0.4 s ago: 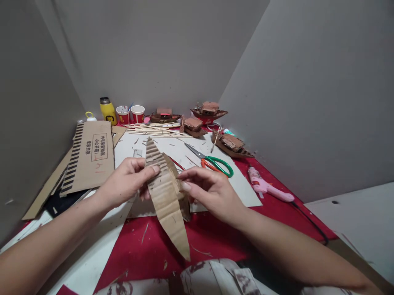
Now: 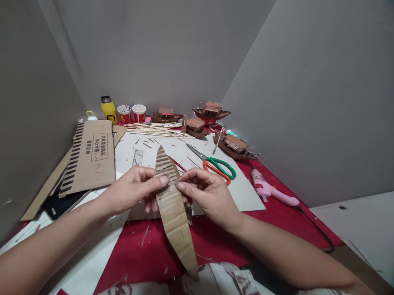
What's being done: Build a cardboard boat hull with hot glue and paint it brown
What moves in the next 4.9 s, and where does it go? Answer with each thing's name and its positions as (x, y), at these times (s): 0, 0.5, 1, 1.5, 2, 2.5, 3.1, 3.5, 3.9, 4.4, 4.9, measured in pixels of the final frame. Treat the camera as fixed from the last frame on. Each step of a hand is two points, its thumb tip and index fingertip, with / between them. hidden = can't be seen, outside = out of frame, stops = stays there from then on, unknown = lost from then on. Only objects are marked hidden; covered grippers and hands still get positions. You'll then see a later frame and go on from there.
leaf-shaped corrugated cardboard piece: (172, 209) (173, 204) (169, 202) (169, 204) (168, 202) (164, 193) (171, 197) (170, 196) stops
left hand: (172, 180)/(166, 195) (173, 184)/(165, 196) (171, 185)/(167, 198) (174, 187)/(169, 197) (173, 187)/(172, 195) (163, 173)/(158, 184) (168, 185)/(166, 196) (167, 196)/(161, 211) (168, 181)/(166, 191) (169, 193)/(167, 202) (171, 192)/(168, 202)
right hand: (176, 186)/(180, 186) (179, 183)/(180, 186) (180, 187)/(175, 186) (179, 191)/(176, 195) (178, 194)/(173, 190) (179, 220)/(176, 225) (173, 186)/(175, 181) (175, 196)/(175, 199) (179, 181)/(178, 181) (172, 189)/(169, 193) (176, 189)/(170, 189)

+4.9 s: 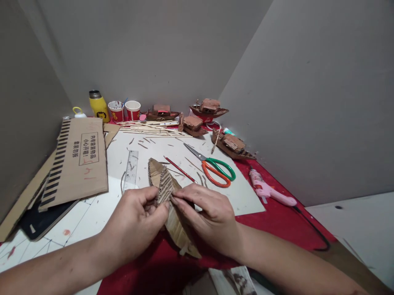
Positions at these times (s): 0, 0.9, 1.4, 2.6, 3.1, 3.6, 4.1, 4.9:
leaf-shaped corrugated cardboard piece: (169, 206) (169, 193) (172, 205) (173, 204) (172, 206) (170, 197) (185, 222) (164, 190)
unpainted cardboard boat hull: (156, 176) (157, 180) (157, 182) (150, 176) (150, 176) (150, 176) (156, 191) (188, 201)
small cardboard paper scrap: (184, 247) (157, 269) stops
left hand: (172, 205)/(169, 216) (168, 189)/(167, 200) (164, 205)/(165, 220) (166, 203)/(167, 219) (175, 203)/(179, 205) (165, 195)/(164, 211) (166, 228)/(182, 225) (173, 201)/(176, 222)
right hand: (178, 200)/(171, 201) (171, 205)/(169, 174) (170, 212)/(167, 204) (175, 205)/(170, 208) (182, 194)/(180, 203) (175, 200)/(186, 216) (173, 217)/(184, 225) (176, 202)/(178, 213)

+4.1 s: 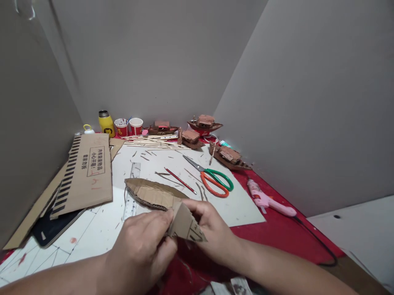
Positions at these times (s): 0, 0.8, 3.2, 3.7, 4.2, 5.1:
leaf-shaped corrugated cardboard piece: (183, 225) (164, 197) (157, 193) (161, 196) (166, 212) (163, 211)
unpainted cardboard boat hull: (158, 196) (151, 209) stops
left hand: (166, 231)/(180, 228) (172, 206)/(175, 226) (162, 195)/(151, 205) (161, 201)/(152, 208) (167, 218)/(167, 224) (161, 213)/(157, 228)
right hand: (172, 221)/(182, 229) (175, 208)/(177, 219) unknown

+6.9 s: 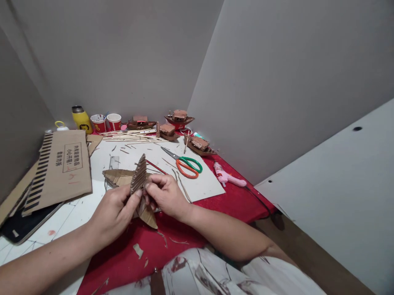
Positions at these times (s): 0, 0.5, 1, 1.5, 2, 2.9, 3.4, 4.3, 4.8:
leaf-shaped corrugated cardboard piece: (142, 188) (137, 184) (139, 184) (142, 189) (144, 192) stops
left hand: (141, 192)/(143, 204) (138, 179)/(134, 196) (138, 180)/(131, 197) (141, 194)/(142, 203) (140, 197)/(139, 209) (140, 197)/(142, 206) (142, 193)/(141, 204) (145, 190)/(139, 203) (148, 192)/(143, 203)
right hand: (146, 188)/(148, 196) (146, 185)/(149, 195) (174, 180)/(170, 175) (147, 191)/(148, 198) (153, 191)/(147, 196) (150, 190)/(153, 199) (157, 197)/(156, 197) (158, 198)/(154, 204) (156, 197)/(152, 200)

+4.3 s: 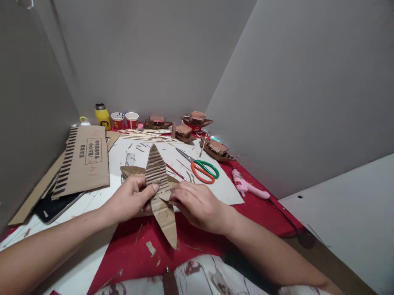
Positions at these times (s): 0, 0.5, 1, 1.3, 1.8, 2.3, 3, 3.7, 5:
leaf-shaped corrugated cardboard piece: (160, 193) (161, 192) (158, 191) (158, 190) (142, 165) (149, 170) (156, 181) (151, 172) (145, 168)
peeled cardboard liner strip: hidden hidden (172, 207) (173, 202) (201, 247) hidden hidden hidden hidden
left hand: (163, 189)/(156, 201) (165, 191)/(160, 201) (163, 187)/(152, 200) (167, 195)/(158, 204) (153, 174)/(145, 183) (152, 174)/(149, 186) (157, 184)/(156, 202) (153, 176)/(153, 200) (152, 178)/(149, 193)
right hand: (176, 198)/(171, 204) (173, 197)/(169, 200) (176, 206)/(170, 207) (177, 205)/(170, 206) (217, 244)/(199, 236) unknown

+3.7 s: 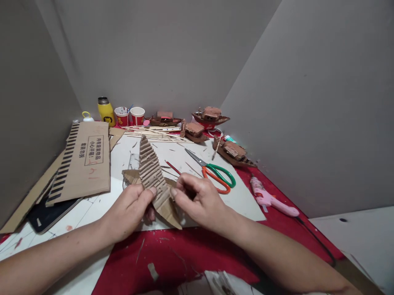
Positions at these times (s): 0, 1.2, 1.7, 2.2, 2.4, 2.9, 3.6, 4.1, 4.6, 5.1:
leaf-shaped corrugated cardboard piece: (155, 182) (148, 178) (134, 159) (150, 176) (154, 181) (159, 188) (163, 189) (161, 188) (155, 178) (165, 185)
left hand: (157, 187)/(156, 218) (157, 190)/(151, 210) (143, 170)/(137, 182) (158, 191)/(149, 202) (159, 198)/(155, 208) (158, 204)/(150, 214) (157, 204)/(153, 214) (158, 201)/(153, 213) (156, 195)/(151, 210) (158, 200)/(157, 211)
right hand: (173, 192)/(179, 197) (166, 202)/(171, 209) unknown

